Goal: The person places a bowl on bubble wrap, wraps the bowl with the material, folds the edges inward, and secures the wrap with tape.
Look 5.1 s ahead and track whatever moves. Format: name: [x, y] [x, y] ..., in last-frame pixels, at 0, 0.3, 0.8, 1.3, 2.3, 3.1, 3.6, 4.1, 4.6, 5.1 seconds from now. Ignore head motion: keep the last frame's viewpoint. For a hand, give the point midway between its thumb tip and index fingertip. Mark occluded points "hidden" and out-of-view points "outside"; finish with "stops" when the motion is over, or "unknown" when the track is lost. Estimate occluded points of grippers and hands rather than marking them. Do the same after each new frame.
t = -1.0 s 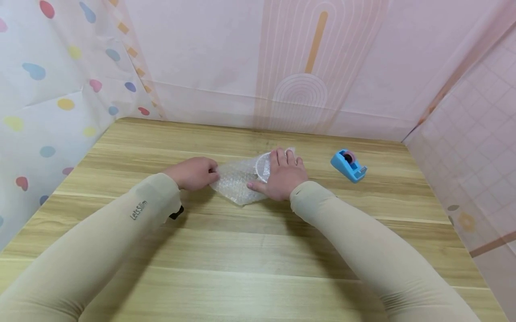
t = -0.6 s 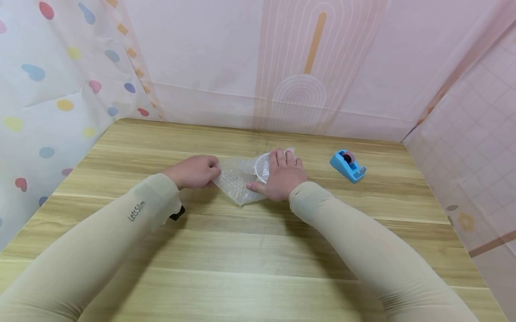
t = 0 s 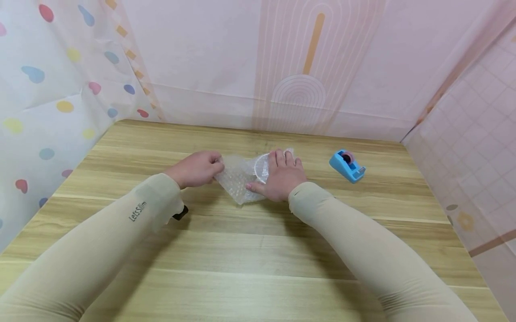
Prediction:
clear bubble wrap sheet: [248, 178] [250, 177] [253, 175] [257, 175] [261, 174] [269, 174] [271, 175] stops
left hand: [210, 170] [216, 166] [224, 161] [234, 159] [243, 166] [252, 173] [257, 173] [261, 177] [265, 177] unknown

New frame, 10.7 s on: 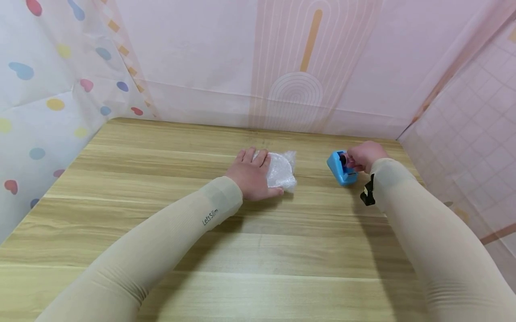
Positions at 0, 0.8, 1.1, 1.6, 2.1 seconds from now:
right hand: [335, 159] [339, 157] [340, 153] [342, 152] [343, 148]

